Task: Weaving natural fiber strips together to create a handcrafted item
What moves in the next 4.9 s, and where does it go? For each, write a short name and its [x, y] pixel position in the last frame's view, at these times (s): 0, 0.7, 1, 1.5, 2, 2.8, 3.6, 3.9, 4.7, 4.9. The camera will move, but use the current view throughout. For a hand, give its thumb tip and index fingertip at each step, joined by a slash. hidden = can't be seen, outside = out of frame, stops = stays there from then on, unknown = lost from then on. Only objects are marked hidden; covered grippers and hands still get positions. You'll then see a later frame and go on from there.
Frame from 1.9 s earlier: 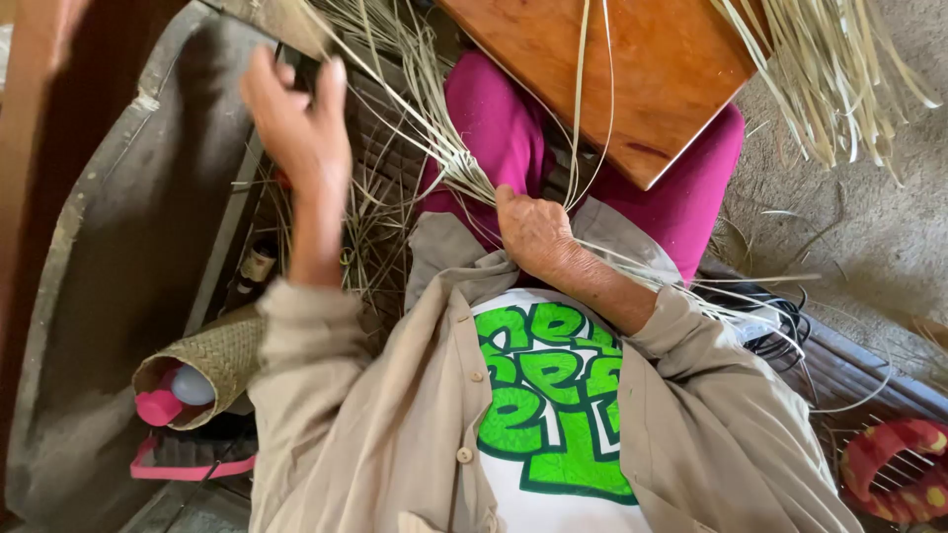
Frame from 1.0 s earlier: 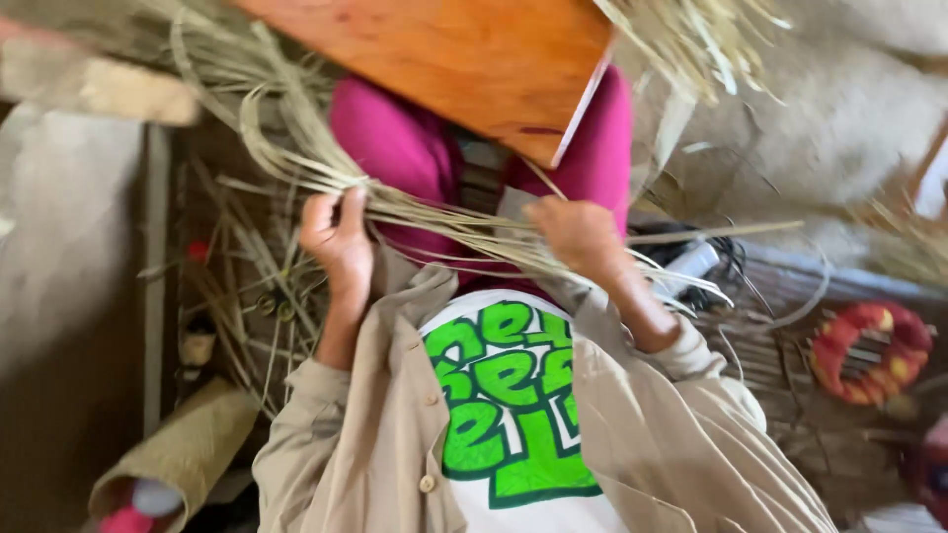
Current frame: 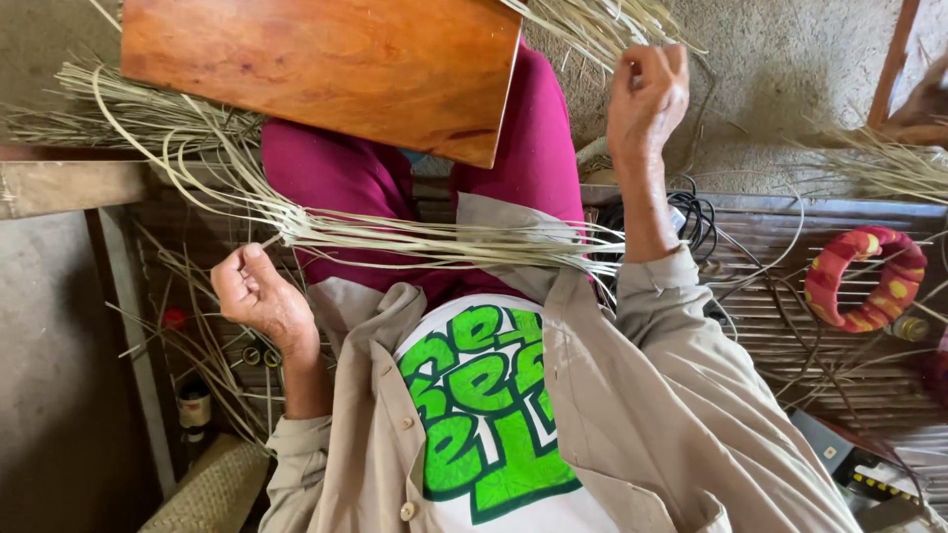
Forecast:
long pale fiber strip: [634, 44] [541, 62] [488, 120] [406, 181] [355, 218] [426, 225] [385, 189] [450, 194] [446, 223] [452, 215]
left hand: [247, 249]/[253, 252] [232, 251]/[244, 257] [283, 237]/[290, 242] [384, 232]/[394, 217] [192, 259]/[171, 250] [421, 245]/[418, 230] [115, 294]/[132, 284] [307, 252]/[307, 245] [310, 247]/[310, 247] [246, 260]/[250, 261]
right hand: [627, 57]/[622, 60] [559, 57]/[559, 63] [496, 110]/[501, 106] [411, 236]/[407, 231] [459, 202]/[452, 202] [442, 230]/[447, 236] [635, 155]/[656, 142] [431, 249]/[421, 246] [490, 220]/[484, 219] [513, 205]/[506, 204]

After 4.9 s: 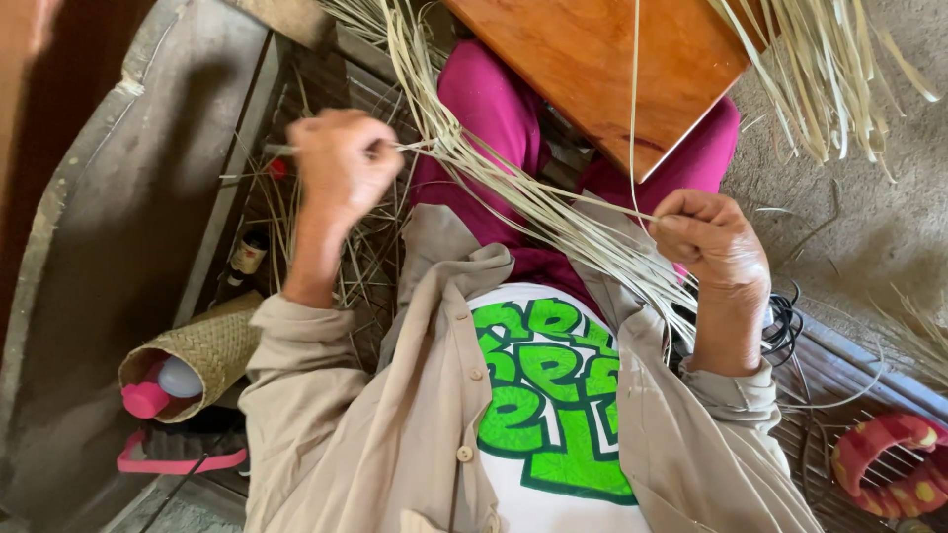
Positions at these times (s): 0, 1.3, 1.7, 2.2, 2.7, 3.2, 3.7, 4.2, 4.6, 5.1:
long pale fiber strip: [600, 203] [489, 199] [488, 197] [477, 190] [528, 224] [498, 182] [411, 166] [193, 249] [231, 210] [326, 158]
left hand: [389, 147]/[393, 149] [485, 194]/[477, 206] [436, 187]/[438, 204] [280, 194]/[279, 202] [514, 206]/[500, 185] [436, 189]/[446, 190] [148, 178]/[177, 206] [528, 211]/[516, 217] [521, 198]/[523, 202] [470, 174]/[469, 179]
right hand: [661, 223]/[654, 219] [487, 207]/[483, 206] [519, 203]/[515, 206] [580, 197]/[570, 204] [543, 219]/[534, 214] [577, 174]/[570, 169] [663, 152]/[657, 162] [572, 188]/[571, 187] [532, 211]/[530, 206] [618, 216]/[615, 221]

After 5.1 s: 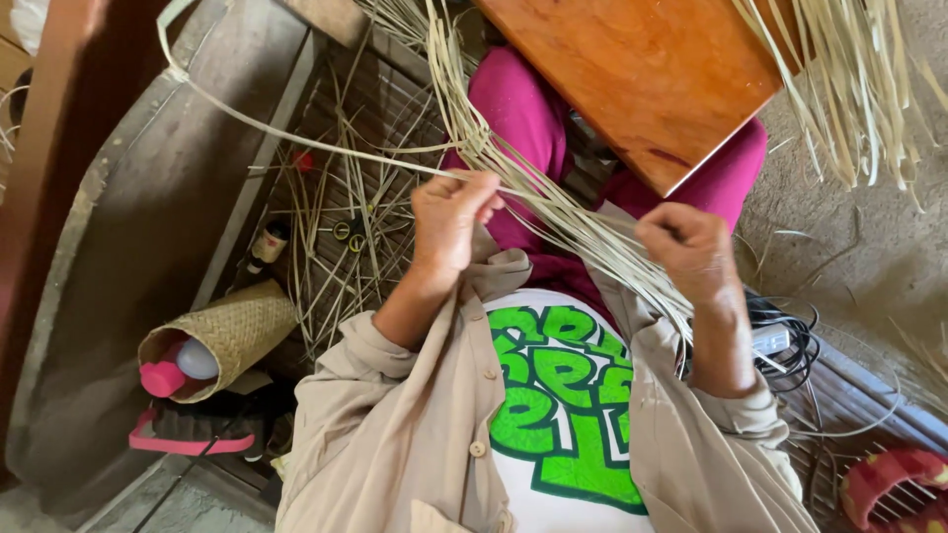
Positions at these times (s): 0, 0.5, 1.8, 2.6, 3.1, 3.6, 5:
long pale fiber strip: [355, 152] [510, 181] [531, 188] [589, 138] [519, 154] [391, 69] [588, 99]
left hand: [495, 177]/[494, 181] [433, 156]/[440, 168] [462, 202]/[435, 222] [496, 204]/[486, 203] [512, 234]/[526, 235] [429, 76]/[443, 89] [412, 30]/outside
right hand: [639, 228]/[636, 232] [781, 220]/[766, 235] [728, 136]/[721, 147] [564, 166]/[558, 168] [516, 251]/[508, 252] [602, 258]/[587, 243] [662, 223]/[653, 214]

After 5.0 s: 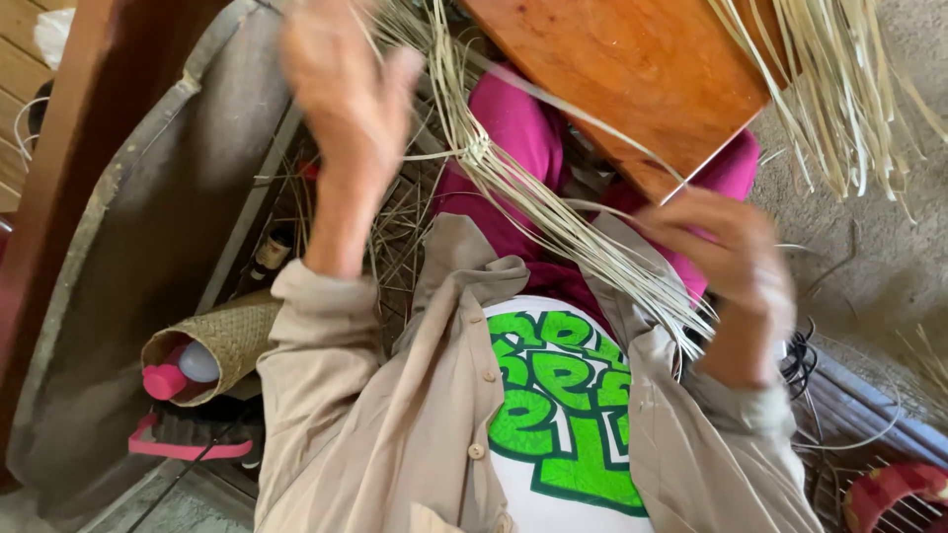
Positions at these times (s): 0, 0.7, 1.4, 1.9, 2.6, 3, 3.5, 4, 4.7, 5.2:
partly woven bundle of fiber strips: [476, 150] [483, 150] [477, 150] [473, 176] [459, 178] [458, 172] [467, 178] [477, 184] [472, 179] [467, 176]
long pale fiber strip: [578, 114] [628, 103] [588, 125] [588, 128] [578, 119] [581, 108] [580, 118] [581, 129] [587, 135] [583, 108]
left hand: [408, 48]/[352, 10] [490, 166]/[485, 173] [470, 147]/[463, 146] [464, 183]/[460, 179] [458, 187]/[457, 183] [456, 181]/[453, 170] [466, 181]/[467, 179] [469, 180]/[466, 180] [477, 183]/[468, 183] [470, 181]/[466, 185]
right hand: [650, 233]/[641, 223] [543, 152]/[542, 153] [521, 199]/[537, 168] [511, 247]/[518, 207] [460, 182]/[456, 178] [463, 173]/[460, 169] [462, 192]/[468, 190] [481, 194]/[482, 193] [485, 178]/[463, 168] [465, 177]/[461, 170]

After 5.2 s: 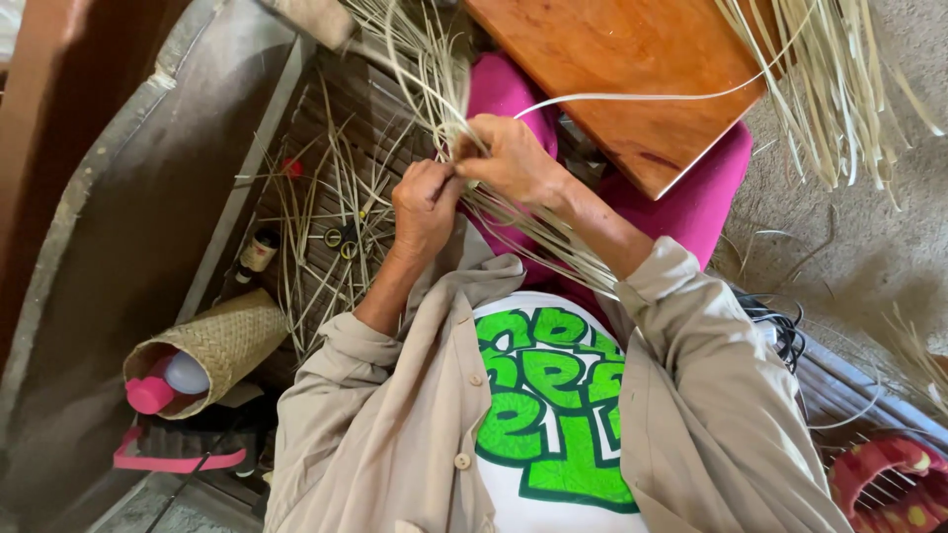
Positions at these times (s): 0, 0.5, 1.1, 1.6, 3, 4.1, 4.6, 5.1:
partly woven bundle of fiber strips: [459, 169] [467, 169] [471, 174] [475, 171] [473, 172] [478, 159] [499, 170] [514, 163]
long pale fiber strip: [578, 96] [592, 99] [583, 112] [600, 127] [584, 114] hidden hidden hidden
left hand: [462, 174]/[458, 179] [456, 171]/[453, 174] [466, 170]/[460, 174] [471, 172]/[458, 187] [484, 168]/[473, 171] [459, 157]/[453, 166] [481, 158]/[464, 160] [446, 145]/[437, 151]
right hand: [458, 170]/[453, 163] [468, 179]/[472, 166] [484, 190]/[481, 186] [470, 154]/[471, 149] [487, 228]/[511, 173] [490, 216]/[507, 200] [724, 251]/[723, 257] [803, 170]/[816, 166]

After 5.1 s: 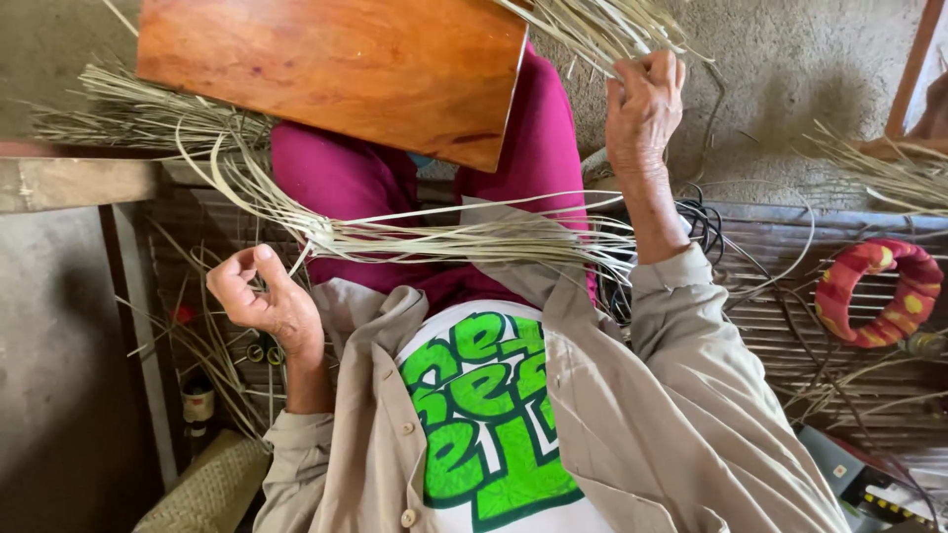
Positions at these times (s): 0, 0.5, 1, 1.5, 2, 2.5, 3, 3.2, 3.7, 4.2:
partly woven bundle of fiber strips: [318, 235] [287, 260] stops
long pale fiber strip: [619, 68] [481, 169] [444, 217] [444, 223] [399, 160] [404, 194] [376, 215] [373, 208] [236, 247] [263, 291]
left hand: [255, 250]/[256, 257] [407, 246]/[404, 234] [424, 219]/[417, 219] [427, 229]/[422, 232] [168, 187]/[180, 211] [322, 235]/[324, 222] [370, 220]/[367, 225] [328, 226]/[325, 229] [45, 344]/[58, 348] [249, 281]/[236, 295]
right hand: [612, 77]/[617, 70] [520, 186]/[510, 185] [474, 223]/[463, 219] [460, 236]/[451, 236] [570, 138]/[572, 142] [422, 200]/[424, 198] [389, 220]/[388, 216] [413, 193]/[409, 192] [518, 106]/[508, 116] [505, 150]/[498, 146]

